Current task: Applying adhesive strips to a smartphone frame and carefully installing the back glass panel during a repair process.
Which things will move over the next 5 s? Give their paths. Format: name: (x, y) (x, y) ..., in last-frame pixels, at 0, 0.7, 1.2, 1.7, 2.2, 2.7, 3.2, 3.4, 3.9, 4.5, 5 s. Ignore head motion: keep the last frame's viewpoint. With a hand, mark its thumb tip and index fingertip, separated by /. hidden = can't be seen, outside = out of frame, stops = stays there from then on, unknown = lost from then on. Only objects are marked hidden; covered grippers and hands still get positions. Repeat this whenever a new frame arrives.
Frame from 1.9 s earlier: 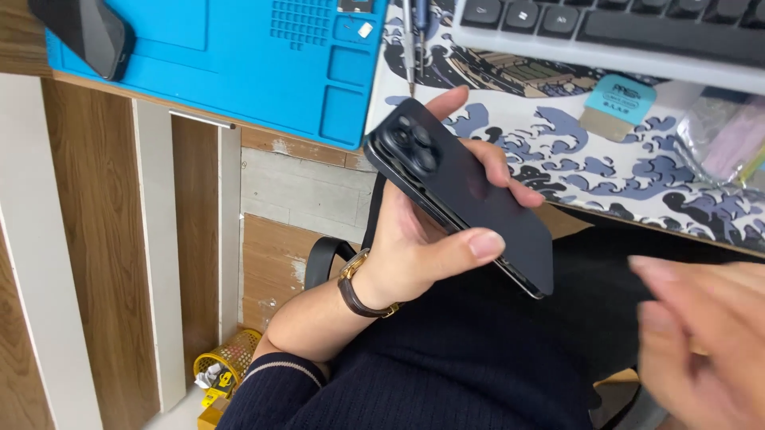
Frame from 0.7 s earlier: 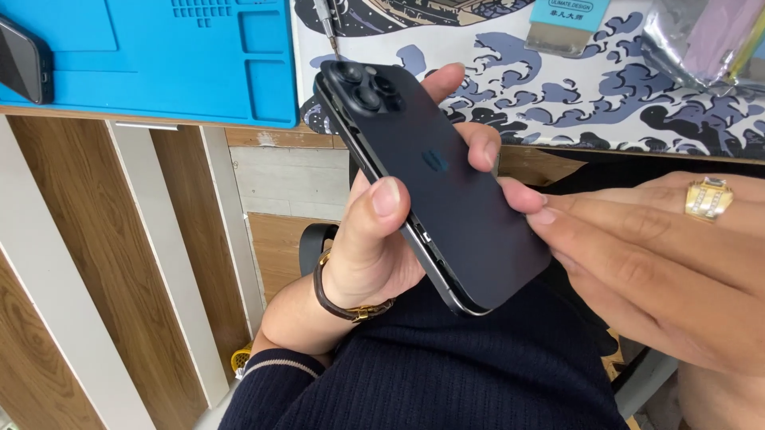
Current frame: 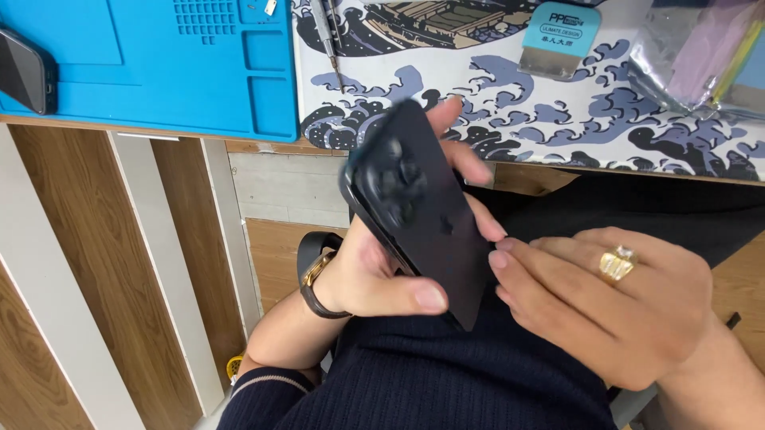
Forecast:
dark smartphone with loose back panel: (421, 215) (466, 307) (471, 313) (474, 313) (472, 316) (472, 316) (470, 315) (470, 315) (457, 282) (448, 244) (447, 241)
left hand: (444, 295)/(447, 109) (461, 340)/(488, 264) (464, 347)/(492, 273) (465, 339)/(487, 267) (469, 336)/(489, 278) (472, 338)/(491, 275) (470, 339)/(489, 274) (470, 339)/(489, 274) (469, 330)/(473, 243) (469, 298)/(451, 211) (467, 293)/(441, 207)
right hand: (511, 280)/(504, 260) (497, 280)/(494, 284) (501, 287)/(500, 278) (496, 271)/(491, 274) (495, 272)/(490, 273) (494, 270)/(491, 274) (491, 269)/(489, 276) (491, 269)/(489, 275) (503, 262)/(488, 256) (465, 287)/(469, 244) (471, 281)/(467, 242)

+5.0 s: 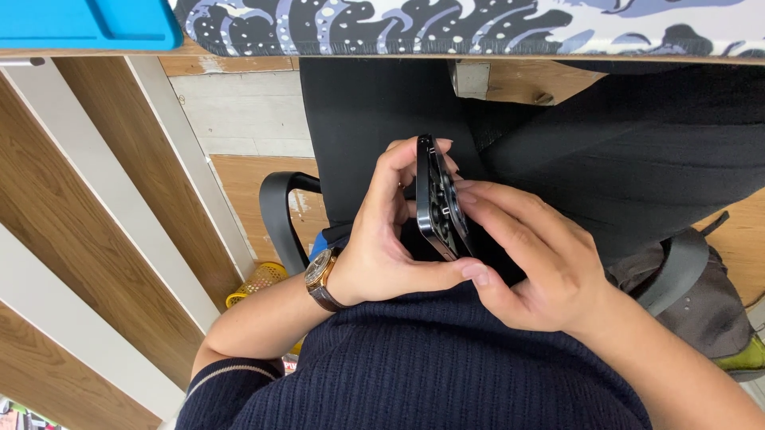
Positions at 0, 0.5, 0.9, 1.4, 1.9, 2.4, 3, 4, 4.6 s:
dark smartphone with loose back panel: (439, 201) (437, 200) (436, 199) (437, 198) (436, 199) (435, 199) (420, 214) (490, 343) (488, 348)
left hand: (470, 274)/(427, 147) (473, 268)/(425, 146) (470, 267)/(424, 146) (470, 266)/(424, 148) (468, 264)/(428, 147) (468, 266)/(429, 150) (457, 291)/(429, 156) (499, 364)/(468, 429) (496, 372)/(464, 427)
right hand: (478, 264)/(468, 200) (480, 264)/(471, 200) (482, 264)/(468, 198) (484, 264)/(471, 199) (486, 265)/(469, 197) (484, 265)/(467, 198) (489, 293)/(472, 203) (516, 260)/(515, 257) (512, 272)/(516, 266)

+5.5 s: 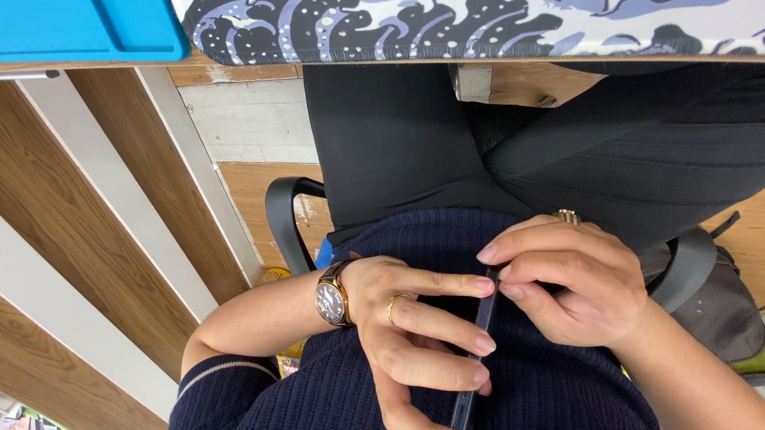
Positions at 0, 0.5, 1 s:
dark smartphone with loose back panel: (478, 349) (476, 351) outside
left hand: (488, 383)/outside (487, 388)/outside outside
right hand: (502, 275)/(506, 272) (505, 285)/(500, 278) (459, 325)/(446, 252)

